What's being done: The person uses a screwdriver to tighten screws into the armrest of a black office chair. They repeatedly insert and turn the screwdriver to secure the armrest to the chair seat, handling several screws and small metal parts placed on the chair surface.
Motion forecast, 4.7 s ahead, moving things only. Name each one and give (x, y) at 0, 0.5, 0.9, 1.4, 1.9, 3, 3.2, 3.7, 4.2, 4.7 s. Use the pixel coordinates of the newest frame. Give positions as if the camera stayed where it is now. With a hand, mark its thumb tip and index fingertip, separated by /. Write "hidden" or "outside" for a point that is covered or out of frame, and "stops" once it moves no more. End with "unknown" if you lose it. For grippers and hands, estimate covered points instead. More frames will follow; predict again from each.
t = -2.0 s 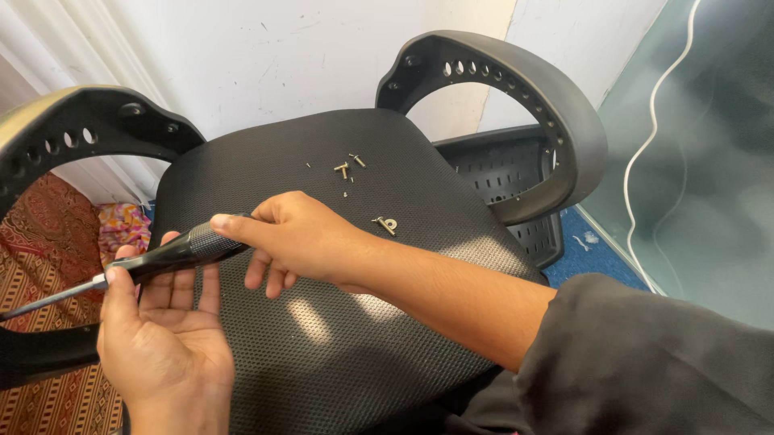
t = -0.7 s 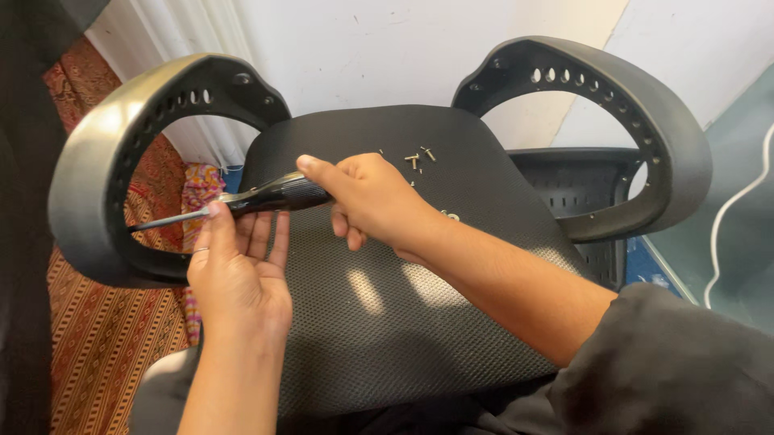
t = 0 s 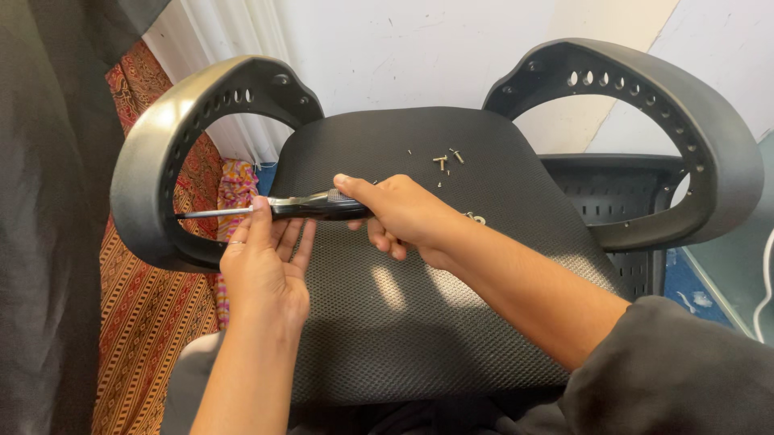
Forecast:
black-handled screwdriver: (284, 208) (281, 210) (284, 211) (277, 209) (277, 211) (279, 223) (281, 219) (282, 221) (282, 211) (282, 209)
left hand: (257, 201)/(270, 206) (253, 199)/(268, 206) (255, 197)/(267, 204) (241, 199)/(261, 204) (242, 202)/(259, 203) (246, 213)/(258, 215) (257, 210)/(262, 215) (261, 208)/(264, 214) (263, 202)/(263, 203) (262, 199)/(265, 204)
right hand: (342, 180)/(356, 231) (336, 231)/(337, 203) (338, 187)/(355, 238) (331, 202)/(342, 213) (332, 208)/(340, 199) (339, 241)/(341, 222) (346, 211)/(345, 231) (352, 198)/(343, 237) (345, 217)/(342, 194) (352, 185)/(347, 227)

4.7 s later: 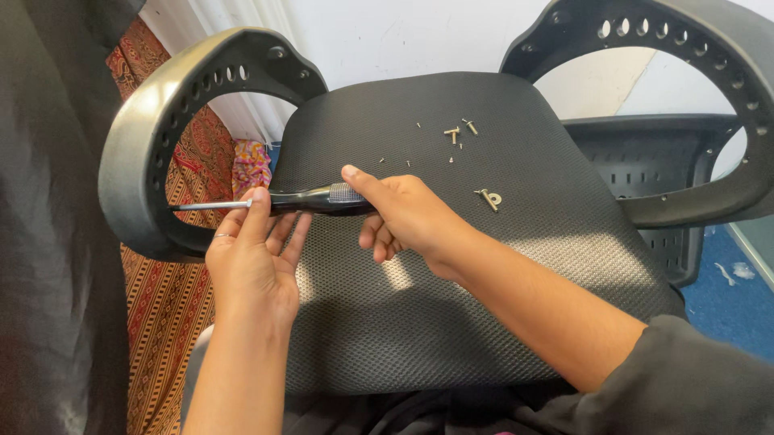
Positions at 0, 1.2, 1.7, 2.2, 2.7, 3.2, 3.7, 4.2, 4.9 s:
black-handled screwdriver: (279, 203) (280, 208) (279, 208) (282, 208) (285, 211) (329, 219) (509, 193) (540, 211) (507, 201)
tiny silver screw: (451, 160) (451, 160) (451, 160) (451, 160) (451, 160) (451, 160) (451, 160) (437, 151) (417, 139)
left hand: (258, 193)/(262, 198) (258, 199)/(267, 203) (254, 194)/(264, 205) (259, 195)/(261, 202) (258, 202)/(265, 212) (310, 203)/(319, 208) (386, 170)/(382, 169) (453, 167)/(455, 164) (404, 137)/(413, 135)
right hand: (353, 174)/(350, 218) (353, 189)/(366, 222) (342, 223)/(345, 196) (344, 196)/(354, 194) (353, 186)/(361, 239) (374, 262)/(380, 218) (520, 224)/(516, 197) (553, 243)/(550, 213) (538, 253)/(526, 204)

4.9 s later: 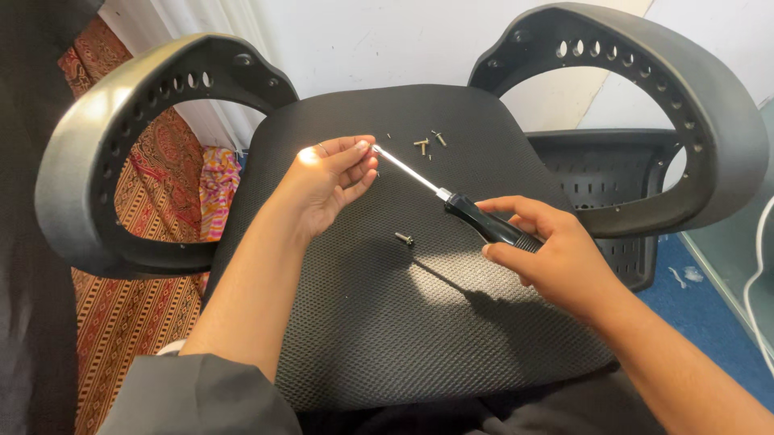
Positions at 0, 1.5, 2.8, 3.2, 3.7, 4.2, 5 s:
black-handled screwdriver: (460, 207) (311, 172) (225, 141) (223, 142) (219, 136) (230, 137) (268, 137)
tiny silver screw: (374, 146) (200, 138) (101, 116) (100, 117) (102, 110) (109, 107) (134, 87)
left hand: (363, 144)/(373, 142) (26, 73)/(36, 87) (89, 77)/(102, 98) (93, 78)/(106, 96) (95, 78)/(107, 93) (75, 62)/(61, 60) (146, 94)/(146, 92)
right hand: (487, 256)/(478, 209) (353, 210)/(336, 170) (263, 175)/(250, 141) (261, 173)/(246, 139) (260, 168)/(245, 137) (261, 171)/(251, 141) (311, 165)/(292, 148)

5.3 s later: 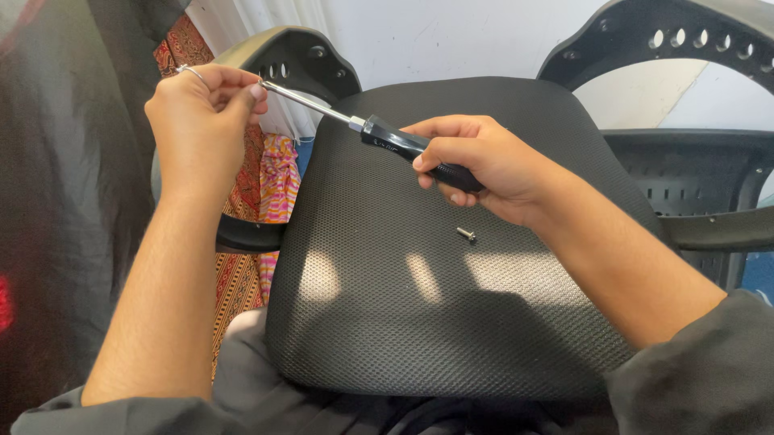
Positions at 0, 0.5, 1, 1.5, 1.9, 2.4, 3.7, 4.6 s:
black-handled screwdriver: (375, 132) (382, 135) (381, 148) (341, 142) (325, 135) stops
tiny silver screw: (262, 83) (270, 94) (272, 116) (246, 114) (240, 114) (233, 111) (233, 114) hidden
left hand: (253, 85)/(255, 82) (258, 93)/(262, 86) (265, 122)/(270, 109) (192, 91)/(192, 94) (194, 93)/(208, 103) (197, 97)/(214, 110) (206, 96)/(217, 111) (208, 109)/(223, 121)
right hand: (423, 159)/(393, 143) (430, 167)/(407, 138) (423, 182)/(403, 148) (375, 170)/(356, 141) (362, 162)/(343, 135) (359, 159)/(339, 133) (346, 130)/(355, 137) (348, 134)/(358, 131)

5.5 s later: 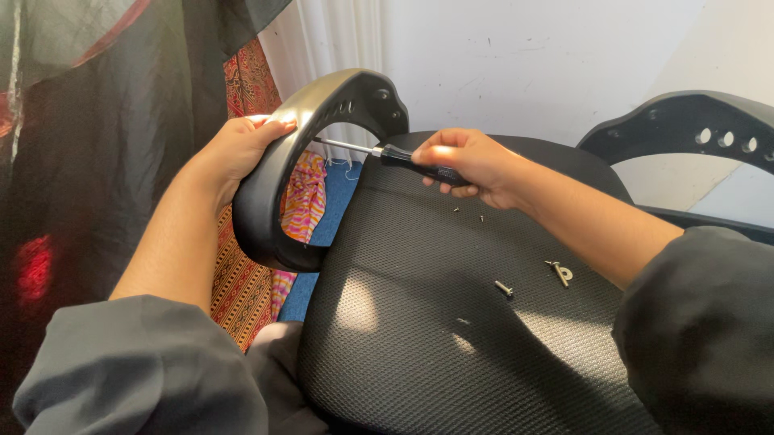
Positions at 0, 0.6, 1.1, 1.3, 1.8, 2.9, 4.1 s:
black-handled screwdriver: (393, 155) (390, 144) (393, 154) (395, 138) stops
right hand: (422, 157)/(421, 162) (421, 157)/(422, 136) (438, 189)/(430, 154) (438, 163)/(436, 129) (436, 132)/(434, 142) (428, 148)/(445, 160) (439, 162)/(437, 142)

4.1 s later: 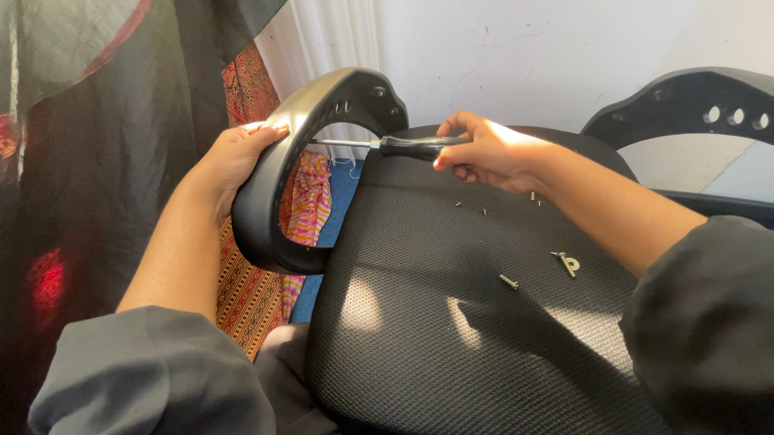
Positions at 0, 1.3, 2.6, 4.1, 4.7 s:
left hand: (283, 128)/(295, 136) (281, 130)/(291, 135) (281, 129)/(292, 134) (307, 166)/(301, 148) (297, 187)/(279, 169)
right hand: (436, 162)/(434, 142) (433, 153)/(442, 123) (438, 142)/(440, 123) (447, 143)/(449, 137) (439, 123)/(445, 146)

